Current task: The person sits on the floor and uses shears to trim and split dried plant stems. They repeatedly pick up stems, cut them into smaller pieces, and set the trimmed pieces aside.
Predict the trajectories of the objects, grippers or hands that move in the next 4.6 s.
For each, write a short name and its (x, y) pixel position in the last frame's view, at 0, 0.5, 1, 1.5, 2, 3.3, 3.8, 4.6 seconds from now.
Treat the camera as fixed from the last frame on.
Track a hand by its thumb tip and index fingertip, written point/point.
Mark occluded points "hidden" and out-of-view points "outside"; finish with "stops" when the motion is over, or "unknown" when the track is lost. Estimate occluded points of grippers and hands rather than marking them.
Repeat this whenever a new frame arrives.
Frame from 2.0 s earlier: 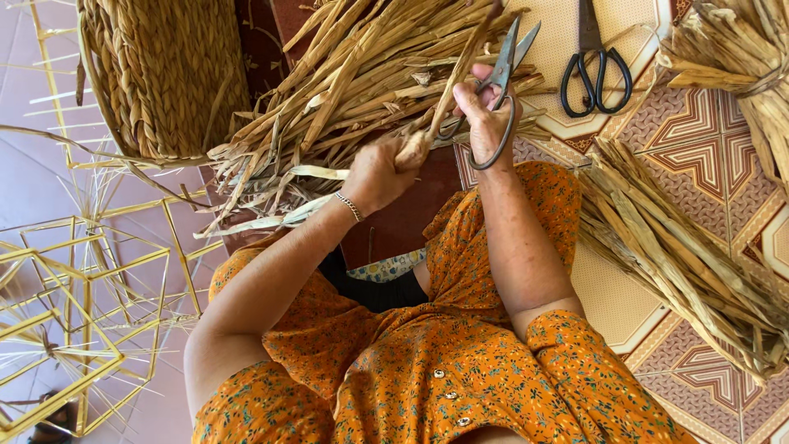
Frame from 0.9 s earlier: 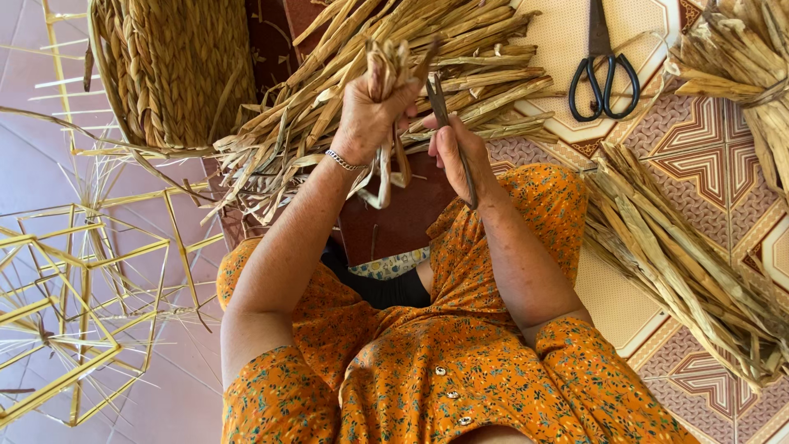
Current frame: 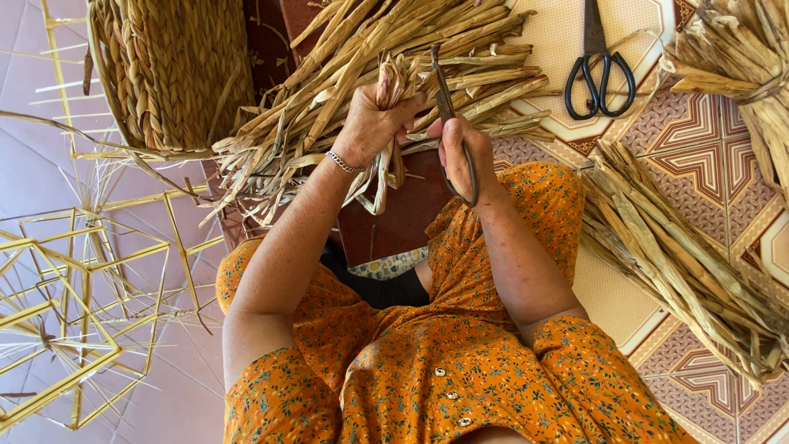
gray metal shears: (450, 121) (446, 135) (441, 137) (507, 97) (423, 188) (456, 101) (415, 145) (433, 142)
handful of dried stems: (388, 113) (376, 118) (368, 121) (361, 132) (127, 223) (389, 190) (355, 99) (376, 129)
left hand: (422, 97)/(416, 112) (411, 97)/(403, 113) (404, 107)/(394, 120) (386, 109)/(391, 105) (16, 166)/(24, 135) (421, 187)/(409, 183) (374, 68)/(381, 68) (407, 108)/(408, 110)
right hand: (453, 121)/(432, 135) (448, 127)/(427, 144) (445, 131)/(420, 143) (534, 77)/(481, 102) (405, 215)/(419, 184) (429, 111)/(439, 94) (396, 169)/(398, 151) (429, 139)/(416, 140)

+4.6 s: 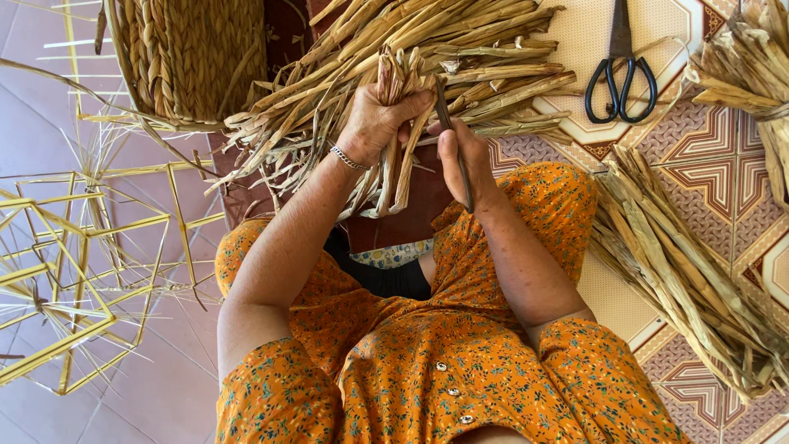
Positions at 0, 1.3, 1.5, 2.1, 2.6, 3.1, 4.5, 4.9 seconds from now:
gray metal shears: (450, 136) (482, 120) (493, 114) (476, 116) (456, 125) (449, 135) stops
handful of dried stems: (394, 117) (353, 88) (355, 85) (390, 122) (391, 118) (394, 125) stops
left hand: (428, 98)/(428, 100) (384, 61)/(374, 50) (385, 66)/(379, 55) (421, 113)/(415, 115) (420, 94)/(421, 94) (430, 108)/(426, 110) (428, 116)/(426, 114) (426, 125)/(426, 123)
right hand: (447, 131)/(432, 131) (491, 98)/(459, 125) (496, 91)/(466, 108) (444, 124)/(451, 109) (449, 125)/(434, 120) (447, 128)/(427, 127) (453, 131)/(432, 140) (475, 107)/(438, 137)

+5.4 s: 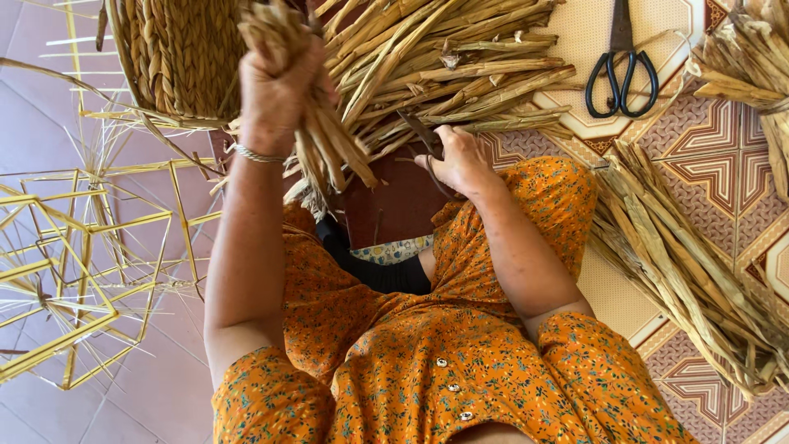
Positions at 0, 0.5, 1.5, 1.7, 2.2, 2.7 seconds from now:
gray metal shears: (434, 148) (424, 136) (413, 142) (413, 142) (437, 130) (401, 142)
handful of dried stems: (302, 92) (99, 182) (264, 135) (280, 134) (250, 148) (271, 164)
left hand: (317, 40)/(322, 46) (89, 134)/(91, 134) (273, 83)/(274, 83) (293, 82)/(296, 76) (255, 86)/(261, 100) (292, 136)/(294, 138)
right hand: (417, 164)/(437, 146) (420, 133)/(423, 108) (340, 228)/(328, 219) (341, 236)/(329, 226) (453, 146)/(451, 121) (403, 143)/(413, 116)

